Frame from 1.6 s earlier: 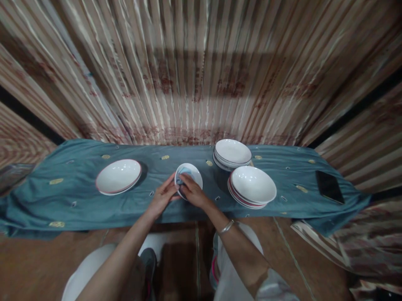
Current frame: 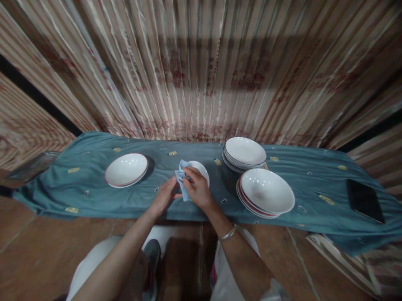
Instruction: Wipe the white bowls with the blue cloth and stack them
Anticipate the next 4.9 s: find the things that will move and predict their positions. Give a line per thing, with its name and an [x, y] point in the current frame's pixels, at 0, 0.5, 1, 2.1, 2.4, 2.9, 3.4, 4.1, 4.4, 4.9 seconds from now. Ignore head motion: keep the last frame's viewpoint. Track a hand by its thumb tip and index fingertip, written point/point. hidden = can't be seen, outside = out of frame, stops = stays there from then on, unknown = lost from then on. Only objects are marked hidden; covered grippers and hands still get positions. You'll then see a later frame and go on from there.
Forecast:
white bowl with red flower pattern: [197, 176] [192, 183] [191, 182] [194, 181] stops
light blue cloth: [183, 178] [190, 168] [189, 172] [190, 195] [197, 191] [202, 183] [189, 190] [197, 176] [198, 181] [193, 193]
left hand: [178, 178]/[183, 173] [184, 182]/[182, 170] [184, 186]/[181, 173] [177, 180]/[181, 173] [183, 185]/[181, 173] [183, 184]/[181, 172] stops
right hand: [184, 178]/[179, 168] [192, 168]/[188, 160] [193, 173]/[191, 164] [188, 196]/[187, 202] [195, 197]/[197, 205] [198, 191]/[195, 196] [188, 188]/[185, 193] [194, 183]/[185, 176] [196, 186]/[190, 187] [190, 189]/[185, 192]

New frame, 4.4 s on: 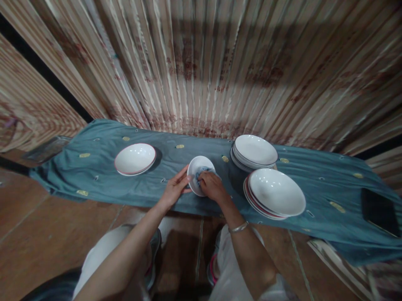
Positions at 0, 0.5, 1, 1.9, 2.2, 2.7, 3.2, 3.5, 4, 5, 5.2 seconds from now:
white bowl with red flower pattern: [201, 176] [201, 174] [202, 176] [202, 176] [202, 176] [203, 174] [203, 175] [203, 175] [203, 175] [191, 173] [191, 173]
light blue cloth: [204, 176] [199, 187] [195, 174] [207, 172] [209, 176] [204, 189] [196, 178] [197, 172] [201, 188] [208, 173] [212, 170]
left hand: [192, 177]/[189, 166] [192, 176]/[190, 165] [193, 176]/[191, 165] [194, 176]/[191, 165] [194, 176]/[191, 165] [194, 175]/[192, 165] [195, 176]/[192, 164] [195, 177]/[191, 165] [195, 177]/[191, 165] [181, 179]/[178, 168] [195, 193]/[199, 185]
right hand: [201, 180]/[196, 181] [196, 183]/[190, 186] [197, 169]/[192, 168] [212, 169]/[208, 162] [213, 176]/[207, 172] [202, 184]/[197, 185] [194, 175]/[190, 169] [197, 177]/[192, 169] [197, 185]/[193, 186] [212, 169]/[213, 169] [216, 165]/[218, 166]

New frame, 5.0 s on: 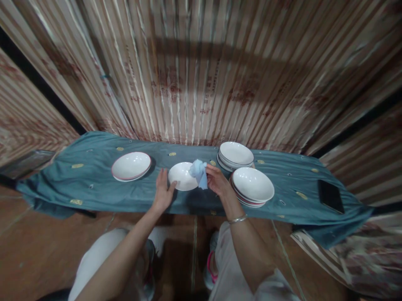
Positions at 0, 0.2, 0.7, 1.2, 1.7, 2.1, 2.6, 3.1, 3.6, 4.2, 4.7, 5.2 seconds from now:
white bowl with red flower pattern: [184, 176] [185, 175] [184, 174] [184, 175] [181, 173] [176, 173] [170, 175] [173, 174] [175, 175] [173, 174] stops
light blue cloth: [199, 172] [202, 170] [204, 168] [189, 170] [177, 165] [176, 165] [176, 163] [182, 174] [181, 166] [178, 165] [181, 174] [183, 172]
left hand: [176, 182]/[172, 172] [189, 193]/[192, 185] [187, 186]/[192, 187] [181, 171]/[181, 172] [171, 172]/[172, 171] [164, 169]/[167, 169] [161, 170]/[167, 168] [163, 171]/[168, 170] [165, 172]/[168, 173] [164, 168]/[169, 168] stops
right hand: [202, 169]/[203, 169] [205, 165]/[207, 167] [207, 164]/[207, 165] [190, 166]/[190, 161] [170, 178]/[168, 166] [168, 175]/[164, 165] [177, 166]/[174, 158] [184, 165]/[180, 158] [166, 177]/[162, 167] [178, 165]/[174, 158] [184, 166]/[181, 161] [181, 172]/[186, 165]

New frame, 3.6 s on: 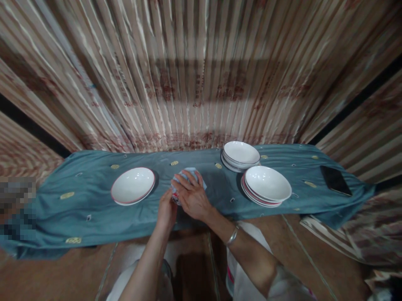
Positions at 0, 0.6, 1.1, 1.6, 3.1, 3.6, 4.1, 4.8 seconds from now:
light blue cloth: [192, 176] [187, 175] [191, 184] [192, 181] [189, 191] [185, 190] [189, 181] [197, 180]
left hand: [176, 186]/[178, 187] [173, 183]/[178, 181] [169, 184]/[174, 177] [170, 184]/[176, 178] [180, 184]/[182, 181] unknown
right hand: [178, 192]/[171, 181] [188, 176]/[181, 169] [193, 176]/[188, 170] [190, 182]/[192, 174] [191, 184]/[187, 172] [185, 185]/[181, 174] [184, 202]/[174, 189] [199, 173]/[193, 168]

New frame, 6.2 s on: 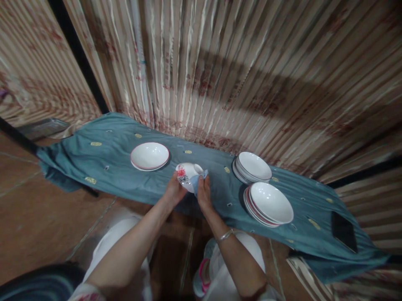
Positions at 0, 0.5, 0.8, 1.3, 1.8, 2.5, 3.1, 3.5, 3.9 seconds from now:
white bowl with red flower pattern: [189, 176] [190, 174] [190, 174] [191, 174] [189, 176] [193, 178] [198, 181] stops
light blue cloth: [198, 182] [195, 178] [192, 176] [182, 177] [192, 183] [204, 186] [214, 182] [213, 174] [206, 172]
left hand: [180, 169]/[188, 166] [182, 170]/[191, 164] [184, 171]/[191, 166] [183, 173]/[186, 170] [180, 173]/[188, 168] [180, 172]/[188, 168] [187, 172]/[194, 173] [191, 171]/[193, 176] [194, 172]/[196, 176]
right hand: [202, 176]/[204, 173] [197, 178]/[205, 168] [192, 180]/[194, 167] [185, 183]/[180, 172] [192, 191]/[194, 175] [204, 186]/[210, 174] [215, 176]/[210, 170] [213, 171]/[208, 167] [207, 171]/[202, 163]

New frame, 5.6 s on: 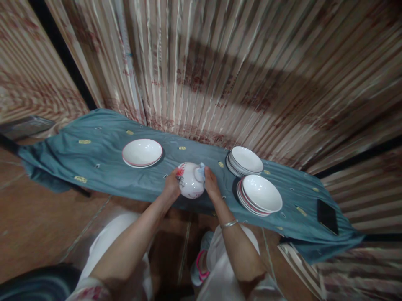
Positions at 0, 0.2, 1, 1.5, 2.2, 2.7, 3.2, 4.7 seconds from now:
white bowl with red flower pattern: [191, 180] [189, 177] [190, 172] [191, 169] [193, 167] [198, 174] [193, 175] [198, 172]
light blue cloth: [201, 174] [201, 175] [189, 176] [189, 175] [200, 165] [214, 168] [209, 172] [189, 163]
right hand: [206, 166]/[199, 166] [204, 168]/[199, 167] [188, 181]/[196, 165] [188, 182]/[191, 164] [203, 173]/[202, 158] [210, 171]/[208, 167] [207, 171]/[204, 170] [177, 168]/[173, 166]

